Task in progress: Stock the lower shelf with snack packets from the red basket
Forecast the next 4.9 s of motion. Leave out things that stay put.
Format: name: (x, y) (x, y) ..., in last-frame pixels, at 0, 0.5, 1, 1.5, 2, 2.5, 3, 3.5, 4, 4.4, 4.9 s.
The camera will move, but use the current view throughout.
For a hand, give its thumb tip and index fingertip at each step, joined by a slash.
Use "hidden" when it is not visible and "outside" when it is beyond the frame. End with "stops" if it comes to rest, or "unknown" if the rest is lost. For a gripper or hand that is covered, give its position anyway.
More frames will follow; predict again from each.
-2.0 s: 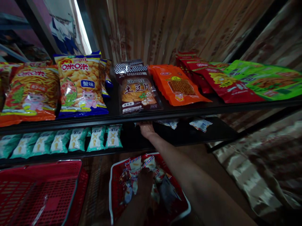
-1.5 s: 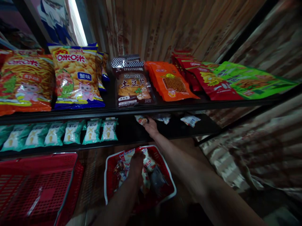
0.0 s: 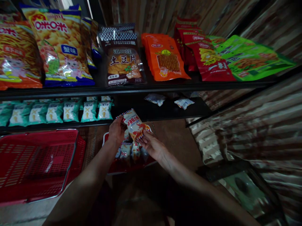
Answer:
white snack packet with striped edges: (134, 125) (133, 127) (134, 127) (135, 135) (148, 127) (149, 123) (142, 122) (138, 124) (138, 127) (142, 133) (135, 125)
left hand: (122, 116)/(122, 118) (121, 115)/(121, 116) (122, 116)/(122, 116) (132, 120)/(130, 121) (142, 136)/(139, 135) (135, 131)/(133, 126) (146, 140)/(136, 122) (142, 134)/(136, 124) (132, 135)/(136, 130) (134, 140)/(139, 135) (130, 132)/(135, 128)
right hand: (142, 132)/(145, 132) (137, 136)/(139, 135) (137, 138)/(139, 136) (143, 126)/(142, 125) (157, 120)/(157, 123) (156, 119)/(156, 120) (148, 118)/(147, 119) (149, 118)/(147, 115) (148, 118)/(149, 118) (150, 118)/(151, 121) (148, 119)/(150, 115)

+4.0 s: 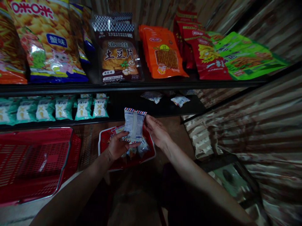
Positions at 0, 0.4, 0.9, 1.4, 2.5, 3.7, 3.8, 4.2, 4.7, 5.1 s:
white snack packet with striped edges: (134, 126) (138, 131) (131, 123) (132, 116) (129, 124) (129, 125) (128, 125) (127, 125) (133, 119) (128, 124)
left hand: (128, 133)/(133, 128) (130, 138)/(135, 133) (126, 131)/(131, 127) (130, 123)/(130, 118) (124, 118)/(120, 120) (120, 114)/(122, 117) (120, 115)/(120, 117) (118, 114)/(120, 116) (128, 123)/(128, 121) (121, 119)/(122, 122)
right hand: (145, 116)/(145, 117) (147, 116)/(147, 120) (145, 117)/(147, 113) (136, 127)/(138, 121) (129, 142)/(129, 122) (136, 129)/(136, 124) (135, 132)/(135, 126) (132, 134)/(133, 129) (135, 129)/(137, 126) (132, 133)/(133, 130)

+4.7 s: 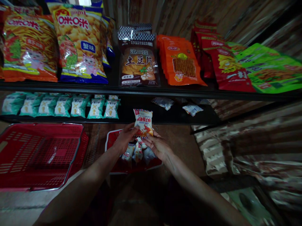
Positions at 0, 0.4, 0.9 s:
white snack packet with striped edges: (144, 123) (139, 128) (142, 129)
left hand: (140, 127)/(139, 125) (133, 122)/(133, 124) (142, 128)/(141, 127)

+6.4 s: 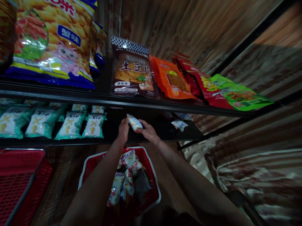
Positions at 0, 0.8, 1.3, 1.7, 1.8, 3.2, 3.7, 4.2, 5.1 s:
white snack packet with striped edges: (134, 123) (131, 125) (135, 131) (134, 138) (134, 141) (135, 147) (136, 141) (141, 139) (148, 144)
left hand: (127, 119)/(129, 118) (124, 121)/(123, 120) (128, 122)/(127, 123) (125, 130)/(122, 132) (124, 133)/(121, 136) (124, 137)/(126, 139) (138, 145)/(132, 136) (142, 145)/(136, 135) (144, 149)/(144, 149)
right hand: (137, 130)/(137, 120) (136, 130)/(135, 127) (142, 136)/(140, 133) (144, 147)/(145, 147) (142, 153)/(145, 153) (140, 159)/(145, 156) (152, 152)/(151, 156) (154, 153)/(156, 155) (157, 148)/(162, 154)

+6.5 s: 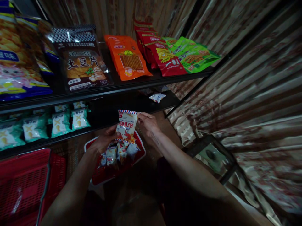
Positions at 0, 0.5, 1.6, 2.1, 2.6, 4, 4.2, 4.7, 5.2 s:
white snack packet with striped edges: (126, 126) (130, 125) (121, 134) (113, 129) (111, 124) (111, 128) (112, 127) (112, 127) (122, 134)
left hand: (122, 134)/(123, 125) (124, 132)/(125, 124) (127, 146)/(119, 128) (110, 143)/(112, 131) (115, 139)/(112, 124) (94, 120)/(98, 122) (101, 123)/(104, 124) (116, 135)/(114, 127) (122, 142)/(121, 134)
right hand: (136, 113)/(137, 115) (141, 112)/(142, 115) (127, 117)/(127, 121) (126, 122)/(126, 125) (121, 133)/(126, 131) (125, 136)/(128, 132) (123, 136)/(128, 132) (126, 128)/(128, 126) (131, 119)/(132, 123)

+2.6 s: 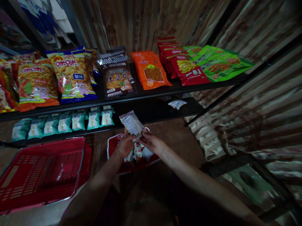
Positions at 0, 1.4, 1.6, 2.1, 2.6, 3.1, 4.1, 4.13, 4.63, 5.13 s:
white snack packet with striped edges: (133, 124) (132, 128) (133, 128) (133, 127) (141, 134) (145, 129) (139, 125) (139, 125) (136, 122) (141, 121)
left hand: (136, 137)/(134, 125) (121, 120)/(123, 122) (125, 123)/(127, 124) (136, 133)/(135, 128) (141, 140)/(140, 134) (139, 138)/(138, 134) (137, 137)/(136, 132) (137, 136)/(135, 132) (137, 134)/(135, 127) (138, 138)/(140, 130)
right hand: (140, 133)/(144, 132) (143, 137)/(146, 133) (142, 136)/(146, 133) (145, 130)/(146, 128) (149, 123)/(150, 125) (155, 121)/(156, 123) (150, 123)/(151, 120) (149, 124)/(151, 120) (143, 131)/(141, 125) (140, 130)/(143, 120)

